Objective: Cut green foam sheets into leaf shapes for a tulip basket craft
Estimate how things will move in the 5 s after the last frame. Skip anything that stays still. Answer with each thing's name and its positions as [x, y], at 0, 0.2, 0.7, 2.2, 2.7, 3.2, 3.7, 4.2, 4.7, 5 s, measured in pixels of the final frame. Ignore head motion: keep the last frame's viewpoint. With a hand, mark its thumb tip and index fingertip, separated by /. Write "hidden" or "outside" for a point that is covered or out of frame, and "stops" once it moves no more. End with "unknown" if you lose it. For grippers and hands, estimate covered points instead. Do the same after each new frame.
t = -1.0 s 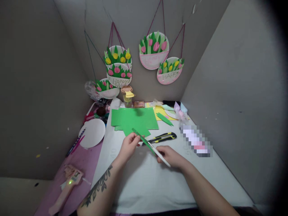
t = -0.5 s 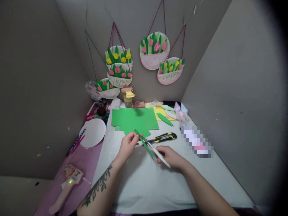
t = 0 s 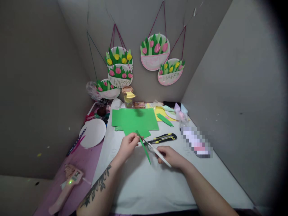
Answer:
white scissors: [155, 150] [155, 150] [155, 144] hidden hidden [159, 139] stops
green leaf cutout: [145, 150] [145, 151] [147, 149] hidden hidden hidden [149, 156] [149, 155] [150, 156] [153, 154]
white paper plate: [93, 133] [93, 133] [93, 133] [90, 135] [91, 132] [154, 122] [194, 133] [202, 150] [192, 134] [193, 139]
right hand: [159, 161]/[159, 159] [158, 161]/[158, 159] [157, 153]/[157, 151] [97, 130]/[101, 131] [98, 121]/[100, 126] [166, 125]/[163, 124] [212, 145]/[211, 144] [222, 163]/[223, 161] [209, 145]/[211, 145] [186, 146]/[184, 144]

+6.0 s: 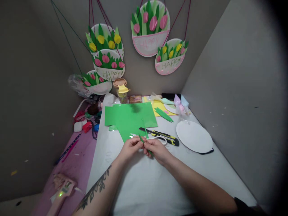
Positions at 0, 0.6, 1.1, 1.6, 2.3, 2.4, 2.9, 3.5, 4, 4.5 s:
green leaf cutout: [145, 145] [143, 144] [138, 145] [138, 140] [141, 140] [141, 141] [137, 141] [140, 141] [140, 139] [137, 142]
left hand: [144, 142]/[147, 143] [143, 140]/[144, 143] [133, 134]/[134, 136] [135, 136]/[136, 137] [138, 139]/[136, 137] [144, 142]/[141, 143] [129, 133]/[127, 136] [139, 139]/[136, 146] [135, 139]/[134, 135] [132, 136]/[133, 139]
right hand: [143, 143]/[144, 150] [143, 145]/[142, 151] [142, 149]/[143, 154] [145, 144]/[143, 142] [145, 144]/[146, 146] [145, 144]/[145, 147] [146, 143]/[146, 146] [145, 144]/[144, 145] [146, 143]/[146, 146] [146, 145]/[145, 147]

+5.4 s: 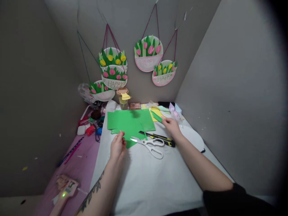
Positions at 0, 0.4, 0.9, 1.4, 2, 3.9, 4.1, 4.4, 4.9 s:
white scissors: [149, 145] [149, 145] [149, 145] [149, 145] [149, 145] [144, 144] [145, 145] [150, 119] [147, 116]
green leaf cutout: [158, 117] [159, 117] [166, 123] stops
small square green sheet: [132, 133] [132, 133] [133, 134] [111, 114] [126, 131] [125, 127] [126, 127] [122, 125] [134, 135]
thin green offcut: [145, 135] [145, 135] [145, 135] [147, 136] [145, 121] hidden hidden hidden hidden
left hand: [123, 131]/[123, 133] [122, 129]/[121, 132] [125, 131]/[123, 131] [117, 131]/[112, 124] [117, 131]/[116, 129] [115, 130]/[115, 126] [116, 130]/[116, 126] [115, 130]/[115, 126] [125, 133]/[126, 131]
right hand: [163, 121]/[162, 124] [157, 122]/[156, 121] [147, 150]/[146, 139] [148, 134]/[147, 133] [145, 120]/[144, 122] [145, 148]/[145, 139] [147, 150]/[145, 144] [152, 125]/[151, 122] [146, 119]/[146, 116]

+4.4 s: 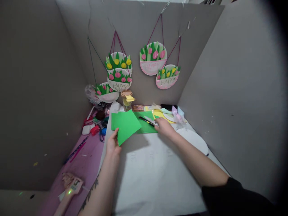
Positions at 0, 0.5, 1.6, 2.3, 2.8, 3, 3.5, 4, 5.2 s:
small square green sheet: [126, 126] [139, 136] [141, 134] stops
black and yellow utility knife: [149, 122] [149, 122] [162, 127] [168, 133] stops
left hand: [119, 130]/[119, 127] [130, 133]/[130, 132] [135, 141]/[133, 132] [144, 149]/[146, 147] [144, 149]/[145, 146] [141, 147]/[142, 148] [138, 146]/[138, 147] [136, 147]/[134, 147] [138, 143]/[137, 145]
right hand: [156, 127]/[154, 124] [149, 121]/[149, 118] [161, 134]/[159, 128] [150, 145]/[148, 145] [148, 148]/[145, 144] [149, 147]/[149, 147] [150, 145]/[150, 145] [150, 143]/[150, 145] [150, 142]/[151, 142]

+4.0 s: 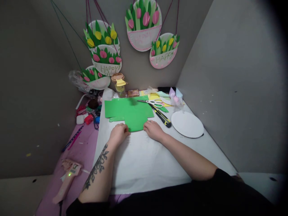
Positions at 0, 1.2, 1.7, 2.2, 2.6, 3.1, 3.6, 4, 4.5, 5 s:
left hand: [130, 133]/[128, 132] [132, 128]/[131, 130] [125, 130]/[124, 131] [132, 132]/[138, 131] [132, 133]/[138, 131] [123, 136]/[129, 133] [127, 127]/[129, 126] [130, 128]/[132, 128] [148, 144]/[149, 128] [133, 142]/[132, 131]
right hand: [144, 128]/[144, 129] [144, 127]/[145, 127] [148, 126]/[149, 123] [149, 125]/[149, 125] [145, 128]/[142, 126] [147, 134]/[146, 129] [148, 129]/[145, 126] [141, 139]/[140, 128] [146, 134]/[146, 127] [145, 135]/[146, 126]

